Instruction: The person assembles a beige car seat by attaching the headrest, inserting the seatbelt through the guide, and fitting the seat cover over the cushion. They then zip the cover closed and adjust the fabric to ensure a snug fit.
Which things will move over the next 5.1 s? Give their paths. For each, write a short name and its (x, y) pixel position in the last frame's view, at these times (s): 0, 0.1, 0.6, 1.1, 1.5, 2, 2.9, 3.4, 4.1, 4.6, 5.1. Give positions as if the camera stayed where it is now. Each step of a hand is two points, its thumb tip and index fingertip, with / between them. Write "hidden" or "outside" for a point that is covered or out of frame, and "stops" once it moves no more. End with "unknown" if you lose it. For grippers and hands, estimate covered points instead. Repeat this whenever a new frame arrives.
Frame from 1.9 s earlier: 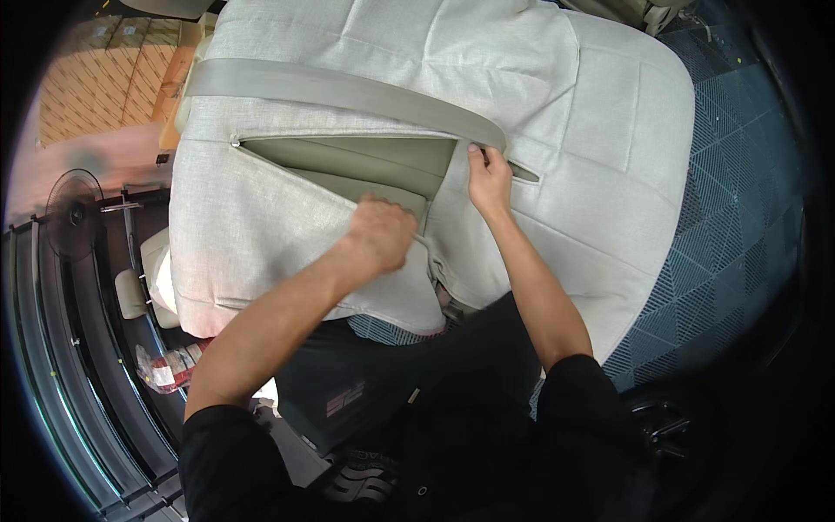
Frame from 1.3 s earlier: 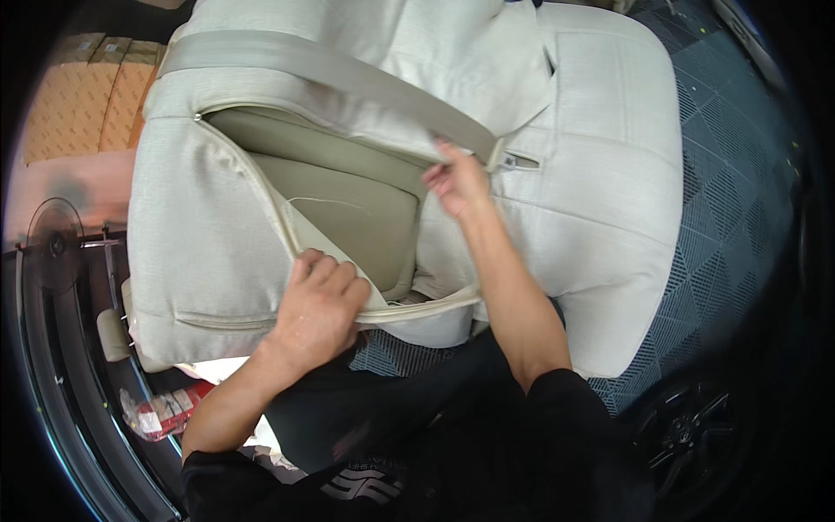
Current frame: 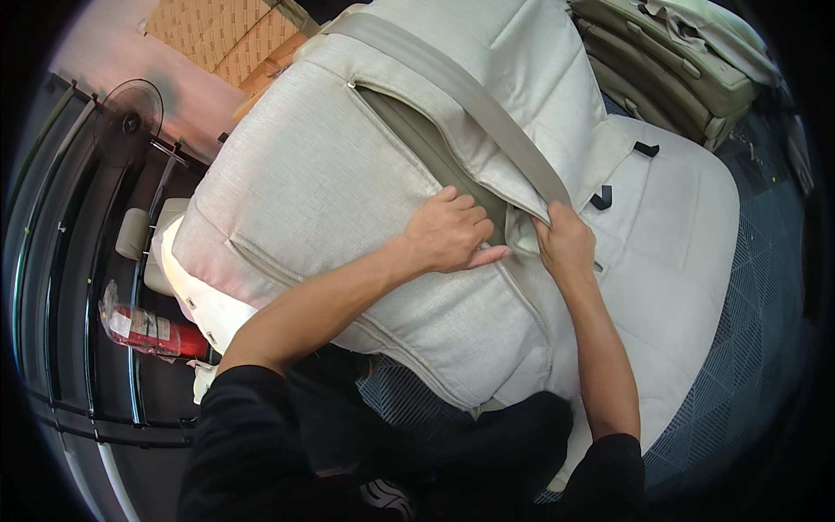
light beige zippered seat cover: (398, 202) (398, 200) (403, 198) (388, 181) (387, 172) (385, 171) stops
left hand: (503, 254)/(470, 241) (506, 247)/(472, 238) (513, 244)/(483, 236) (458, 220)/(441, 190) (473, 198)/(448, 176) (464, 175)/(443, 171) (455, 173)/(452, 168) (450, 172)/(453, 161) (464, 173)/(471, 151) (465, 167)/(471, 147) (460, 175)/(463, 159)
right hand: (539, 216)/(552, 223) (534, 232)/(547, 240) (520, 250)/(523, 245) (465, 181)/(479, 146) (460, 165)/(461, 159) (458, 124)/(451, 119) (365, 90)/(378, 95) (378, 100)/(383, 106) (365, 86)/(371, 86) (368, 94)/(372, 92) (371, 87)/(378, 86)

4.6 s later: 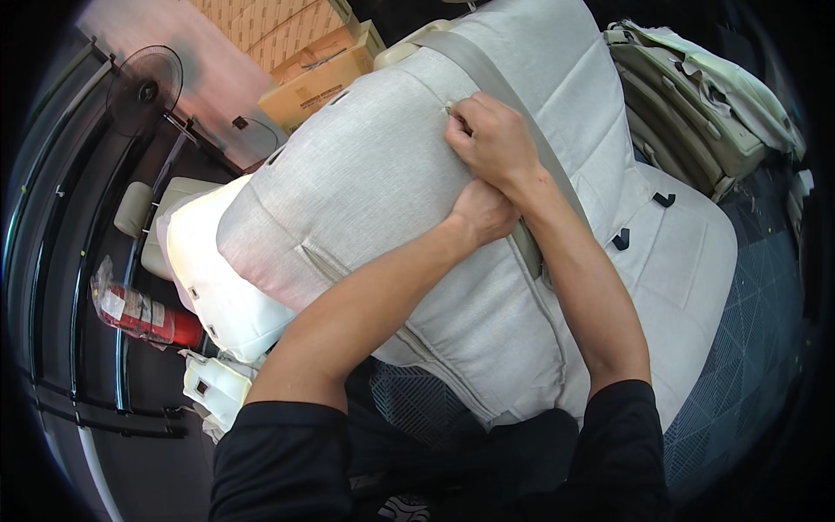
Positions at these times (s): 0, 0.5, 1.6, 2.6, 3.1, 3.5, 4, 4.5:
left hand: (517, 200)/(524, 181) (510, 206)/(513, 191) (513, 210)/(506, 203) stops
right hand: (456, 118)/(459, 117) (461, 111)/(464, 110) (469, 123)/(470, 128) (475, 133)/(477, 140) (471, 130)/(479, 139) (467, 127)/(480, 140) (468, 130)/(477, 142) (477, 138)/(477, 136)

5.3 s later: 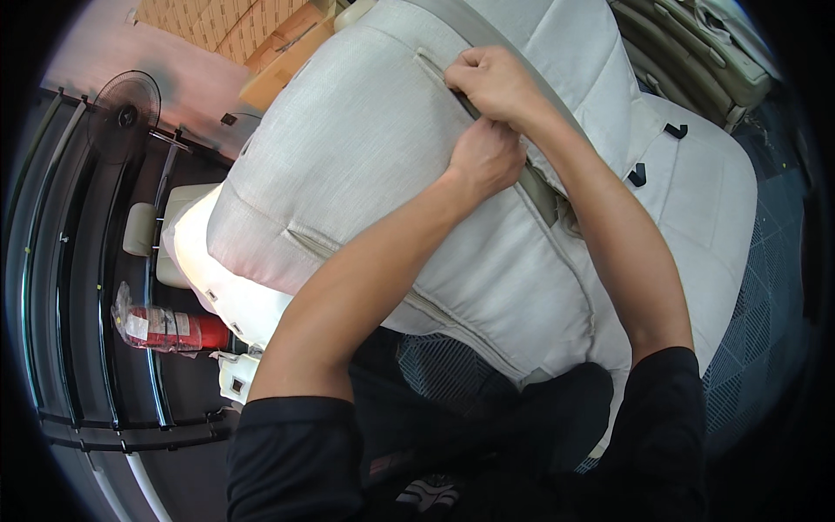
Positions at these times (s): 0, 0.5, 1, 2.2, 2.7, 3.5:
light beige zippered seat cover: (424, 146) (427, 150) (424, 152) (423, 149) (426, 144) (463, 178)
left hand: (510, 152)/(505, 145) (514, 153)/(506, 145) (516, 153)/(521, 132) (519, 154)/(523, 129) (520, 147)/(522, 124) (547, 272)/(545, 246)
right hand: (451, 77)/(457, 90) (454, 80)/(460, 90) (456, 83)/(456, 79) (458, 89)/(458, 81) (460, 81)/(461, 71) (592, 219)/(598, 205)

